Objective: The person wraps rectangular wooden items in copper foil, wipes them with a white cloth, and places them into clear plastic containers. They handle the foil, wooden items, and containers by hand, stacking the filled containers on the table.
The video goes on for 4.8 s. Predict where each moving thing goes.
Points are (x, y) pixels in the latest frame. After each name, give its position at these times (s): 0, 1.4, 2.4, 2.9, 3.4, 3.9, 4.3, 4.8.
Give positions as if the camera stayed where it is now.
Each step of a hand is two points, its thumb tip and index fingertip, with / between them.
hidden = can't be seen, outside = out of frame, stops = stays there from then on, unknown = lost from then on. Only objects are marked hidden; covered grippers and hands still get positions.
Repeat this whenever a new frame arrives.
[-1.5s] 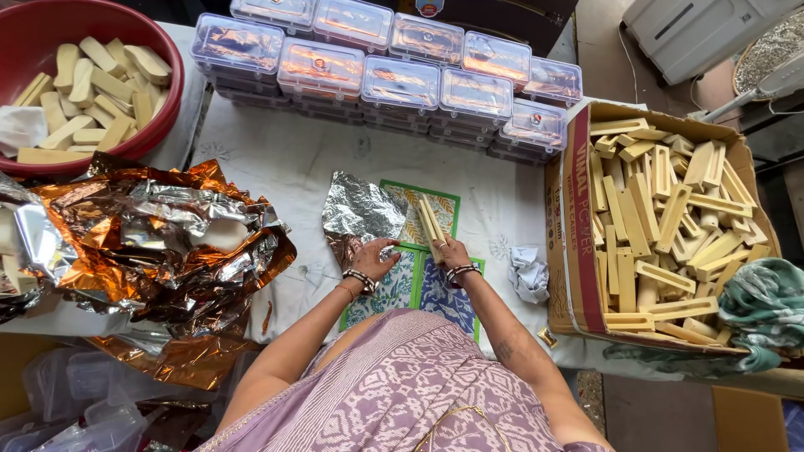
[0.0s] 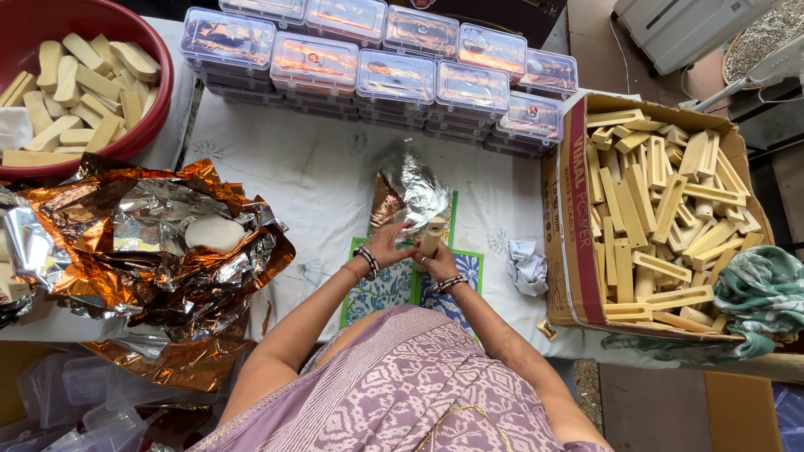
copper and silver foil sheet: (410, 198) (393, 195) (394, 196) (410, 200) (444, 206) (446, 213) (441, 212) (425, 211)
rectangular slotted wooden piece: (432, 236) (452, 227) (462, 254) (462, 254) (482, 241) (428, 241) (425, 242) (400, 248)
left hand: (415, 253)/(414, 222) (378, 235)/(373, 217) (350, 209)/(332, 173) (372, 187)/(370, 195) (400, 228)/(398, 231) (409, 238)/(394, 240) (400, 237)/(387, 247) (382, 253)/(375, 229)
right hand: (414, 257)/(418, 242) (435, 242)/(440, 235) (450, 257)/(452, 260) (451, 258)/(452, 261) (465, 245)/(471, 246) (429, 258)/(439, 238) (431, 257)/(437, 239) (418, 261)/(413, 243)

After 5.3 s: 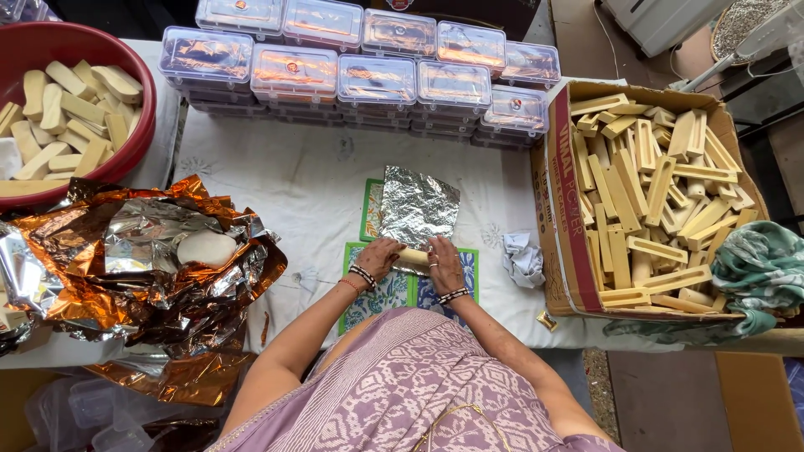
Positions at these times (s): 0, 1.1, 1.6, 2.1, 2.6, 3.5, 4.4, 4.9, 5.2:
left hand: (397, 255)/(403, 245) (394, 266)/(395, 259) (396, 263)/(395, 260) (397, 249)/(395, 244) (397, 241)/(394, 242) (391, 251)/(400, 239) (388, 240)/(396, 224) (387, 233)/(394, 220) (389, 236)/(396, 215)
right hand: (431, 252)/(430, 237) (418, 263)/(417, 246) (419, 260)/(418, 245) (420, 257)/(423, 243) (423, 258)/(424, 248) (430, 247)/(435, 235) (430, 239)/(425, 233) (423, 239)/(426, 227) (421, 238)/(428, 224)

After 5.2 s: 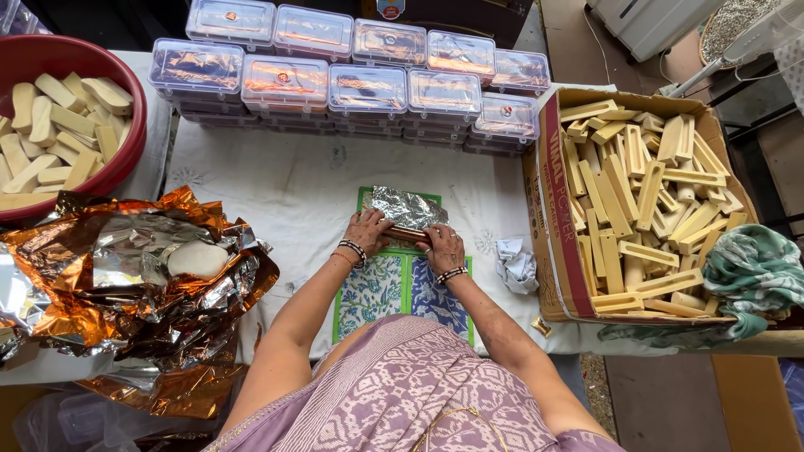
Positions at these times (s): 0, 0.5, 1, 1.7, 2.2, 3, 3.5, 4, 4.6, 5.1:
copper and silver foil sheet: (407, 216) (405, 219) (404, 224) (405, 225) (407, 233) (407, 231) (410, 223) (405, 219) (403, 233) (484, 201)
left hand: (386, 241)/(393, 220) (385, 236)/(391, 224) (381, 238)/(390, 226) (385, 235)/(389, 222) (383, 234)/(389, 223) (378, 230)/(389, 219) (384, 213)/(392, 203) (396, 220)/(395, 199) (370, 206)/(369, 205) (358, 231)/(359, 232)
right hand: (419, 244)/(426, 229) (424, 241)/(427, 232) (424, 245)/(426, 230) (429, 234)/(426, 222) (427, 239)/(427, 228) (432, 243)/(427, 224) (448, 221)/(441, 222) (449, 218)/(436, 221) (429, 251)/(424, 236) (498, 229)/(496, 226)

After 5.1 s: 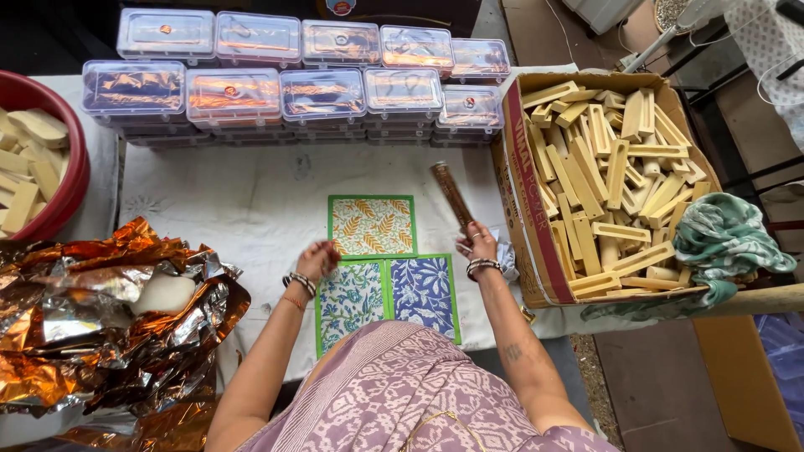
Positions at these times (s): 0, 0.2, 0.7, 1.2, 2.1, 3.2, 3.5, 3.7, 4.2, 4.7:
copper and silver foil sheet: (454, 198) (480, 188) (481, 180) stops
left hand: (331, 243)/(332, 243) (334, 258)/(337, 255) (330, 260)/(334, 256) (331, 259)/(335, 255) (334, 255)/(336, 250) (354, 259)/(348, 253) (368, 267)/(357, 252) (367, 267)/(355, 254) (364, 269)/(352, 256) (368, 275)/(357, 259)
right hand: (472, 224)/(470, 221) (490, 210)/(488, 211) (490, 195)/(483, 201) (493, 201)/(480, 209) (440, 269)/(449, 249) (590, 166)/(600, 152) (564, 172)/(577, 152) (566, 170)/(575, 150) (566, 167)/(573, 166) (441, 237)/(446, 231)

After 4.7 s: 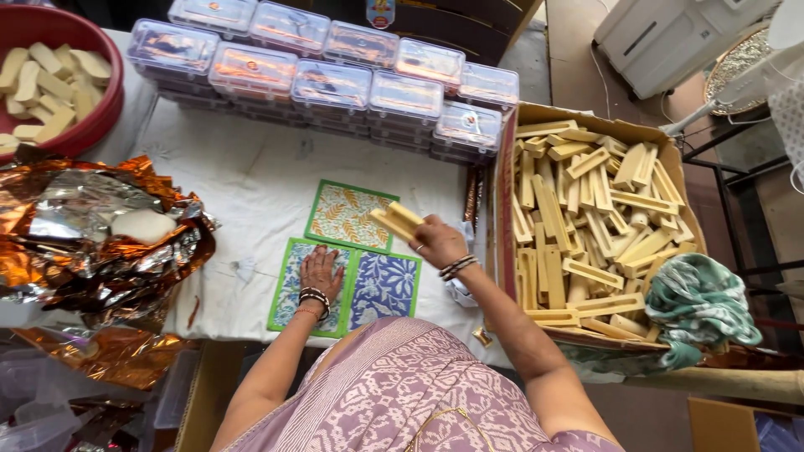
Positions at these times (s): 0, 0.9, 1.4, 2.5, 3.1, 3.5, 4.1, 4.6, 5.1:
rectangular slotted wooden piece: (394, 226) (346, 260) (358, 230) (371, 241) (364, 231) (360, 228) (332, 225) (353, 242) (384, 234)
rectangular slotted wooden piece: (410, 217) (344, 218) stops
small white cloth: (462, 279) (454, 261) (375, 257) (397, 207) (388, 206) (352, 217) (341, 243) (373, 225) (322, 239)
left hand: (341, 267)/(335, 249) (336, 260)/(343, 240) (343, 232)/(349, 234) (354, 237)/(368, 244) (357, 241)/(360, 251) (352, 243)/(358, 233) (319, 199)/(322, 193) (339, 256)/(346, 245) (355, 261)/(355, 262)
right hand: (410, 244)/(418, 240) (446, 288)/(451, 270) (379, 254)/(391, 257) (400, 207)/(400, 200) (395, 211)/(396, 205) (361, 228)/(377, 217) (343, 262)/(352, 240) (390, 229)/(393, 226) (326, 253)/(338, 241)

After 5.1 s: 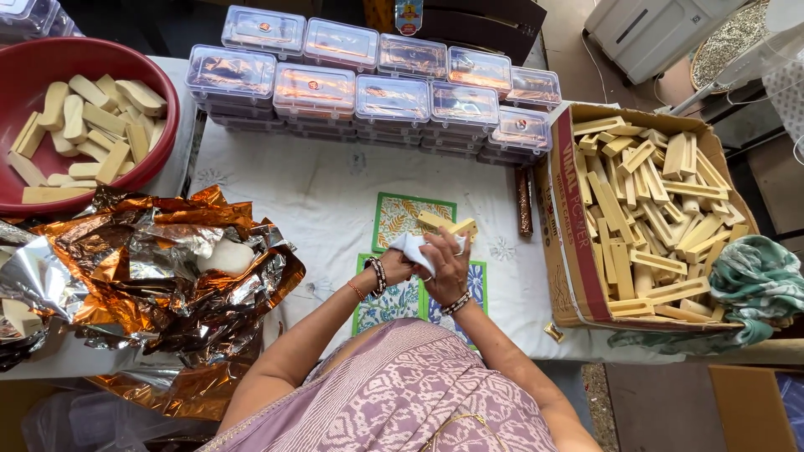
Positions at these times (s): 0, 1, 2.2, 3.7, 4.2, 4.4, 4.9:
rectangular slotted wooden piece: (445, 236) (453, 215) (424, 218) (379, 249) stops
rectangular slotted wooden piece: (441, 225) (441, 225) (441, 225) (414, 248) (385, 220) (391, 228) (422, 258)
small white cloth: (416, 249) (433, 228) (432, 228) (451, 245) (468, 265) (468, 249) (442, 225)
left hand: (419, 266)/(418, 267) (430, 241)/(430, 227) (422, 223)/(415, 204) (402, 264)/(393, 251) (384, 241)/(375, 239) (393, 256)/(381, 247) (413, 291)/(407, 266)
right hand: (414, 262)/(422, 248) (423, 238)/(439, 212) (418, 249)/(426, 222) (447, 257)/(446, 233) (465, 281)/(463, 266) (462, 246)/(467, 239) (441, 234)/(448, 228)

